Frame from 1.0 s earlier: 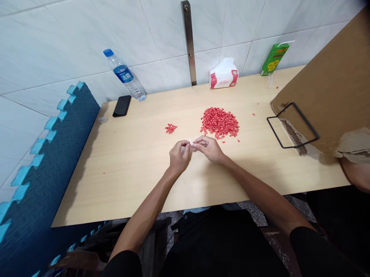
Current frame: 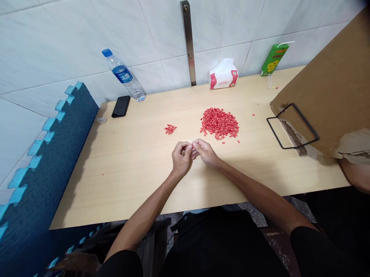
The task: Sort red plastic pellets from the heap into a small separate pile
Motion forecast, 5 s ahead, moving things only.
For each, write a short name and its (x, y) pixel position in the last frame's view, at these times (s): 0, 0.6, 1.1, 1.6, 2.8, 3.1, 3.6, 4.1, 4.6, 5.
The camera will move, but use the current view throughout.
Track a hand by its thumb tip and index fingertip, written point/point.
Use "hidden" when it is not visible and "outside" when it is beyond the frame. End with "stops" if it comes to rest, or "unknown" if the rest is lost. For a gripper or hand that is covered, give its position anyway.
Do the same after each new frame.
small red plastic pellet: (192, 146) (197, 144) (199, 147) (197, 146) (196, 147) (196, 147) (196, 146) (179, 137) hidden hidden
left hand: (191, 146)/(192, 147) (197, 146)/(198, 145) (199, 148)/(198, 146) (199, 148)/(198, 148) (198, 149)/(197, 150) (198, 149)/(197, 149) (198, 148)/(197, 147) (180, 140)/(180, 138) (167, 127)/(166, 126) (178, 136)/(178, 133)
right hand: (193, 144)/(193, 148) (199, 140)/(198, 144) (198, 142)/(197, 146) (198, 142)/(198, 146) (197, 143)/(197, 147) (197, 144)/(197, 147) (197, 143)/(198, 146) (205, 135)/(205, 137) (210, 132)/(210, 132) (206, 134)/(207, 132)

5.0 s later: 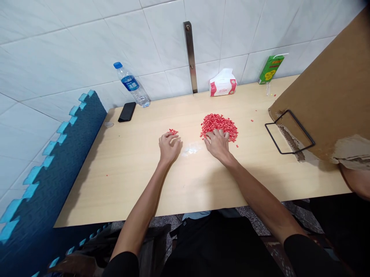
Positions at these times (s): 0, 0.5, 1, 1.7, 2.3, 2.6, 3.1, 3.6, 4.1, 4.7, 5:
small red plastic pellet: hidden hidden (208, 136) (211, 134) (201, 137) (200, 139) (197, 141) (199, 147) (195, 151) stops
left hand: (179, 140)/(179, 137) (187, 146)/(188, 142) (184, 142)/(186, 141) (199, 163)/(201, 159) (193, 150)/(194, 150) (190, 148)/(191, 147) (188, 148)/(190, 145) (191, 150)/(188, 148) (193, 153)/(192, 150) (195, 154)/(193, 150) (194, 153)/(196, 151)
right hand: (206, 138)/(207, 137) (208, 137)/(208, 138) (209, 135)/(207, 135) (214, 133)/(212, 133) (205, 137)/(204, 135) (203, 140)/(201, 139) (201, 141)/(198, 140) (199, 142)/(200, 150) (196, 147)/(198, 156) stops

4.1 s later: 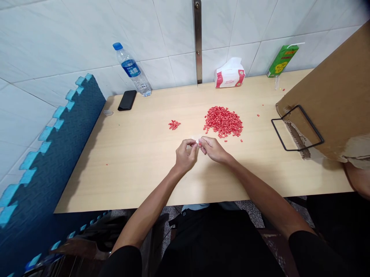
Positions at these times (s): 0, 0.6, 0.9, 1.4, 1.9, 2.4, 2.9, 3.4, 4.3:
small red plastic pellet: (198, 143) (199, 144) (200, 144) (198, 145) (198, 145) (198, 145) (198, 146) (199, 144) (173, 122)
left hand: (196, 145)/(194, 142) (198, 146)/(196, 142) (197, 145)/(199, 144) (198, 145)/(198, 147) (199, 147)/(198, 148) (199, 147)/(197, 148) (199, 148)/(197, 149) (199, 148)/(198, 144) (172, 121)/(171, 122)
right hand: (200, 139)/(201, 148) (201, 139)/(202, 148) (201, 138)/(202, 147) (199, 140)/(202, 149) (198, 141)/(204, 149) (198, 142)/(203, 150) (198, 142)/(202, 150) (199, 140)/(202, 149) (212, 130)/(210, 130)

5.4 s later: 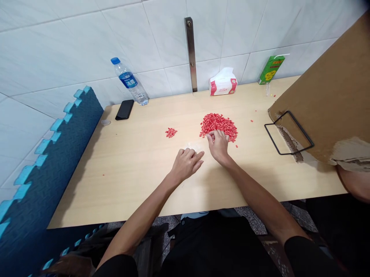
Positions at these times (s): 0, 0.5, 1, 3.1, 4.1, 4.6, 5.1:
small red plastic pellet: (208, 135) (210, 134) (210, 134) (198, 146) stops
right hand: (208, 134)/(208, 136) (209, 134)/(209, 135) (212, 133)/(211, 134) (198, 143)/(199, 150) stops

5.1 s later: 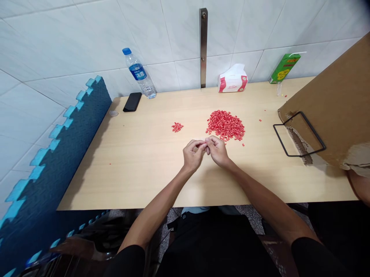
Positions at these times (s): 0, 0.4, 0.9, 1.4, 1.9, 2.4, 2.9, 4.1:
small red plastic pellet: (206, 142) (187, 132) (173, 123) hidden hidden hidden hidden hidden
left hand: (206, 145)/(206, 144) (187, 132)/(188, 132) (172, 123)/(171, 124) (176, 130)/(176, 128) (203, 155)/(207, 149) (206, 155)/(208, 150) (204, 154)/(206, 150) (199, 147)/(200, 148)
right hand: (206, 139)/(205, 145) (220, 131)/(218, 132) (222, 129)/(219, 131) (223, 145)/(226, 142) (222, 143)/(223, 146) (223, 142)/(223, 144) (226, 139)/(226, 140) (226, 139)/(226, 138)

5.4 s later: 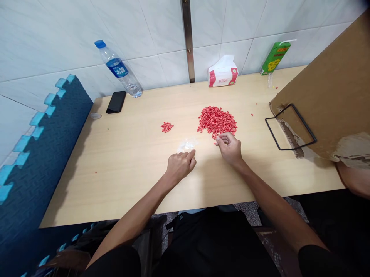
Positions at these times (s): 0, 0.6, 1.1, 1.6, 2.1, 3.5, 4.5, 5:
small red plastic pellet: (217, 138) (217, 138) (217, 138) (217, 138) (211, 141) (201, 154) (203, 155) (204, 156)
left hand: (191, 157)/(195, 152) (190, 156)/(195, 151) (194, 157)/(197, 152) (193, 154)/(194, 155) (192, 153)/(193, 154) (199, 158)/(197, 159) (205, 161)/(205, 159) (204, 161)/(206, 160)
right hand: (218, 138)/(219, 138) (217, 138)/(219, 137) (216, 138)/(218, 138) (217, 138)/(219, 138) (214, 143)/(211, 141) (203, 155)/(201, 155) stops

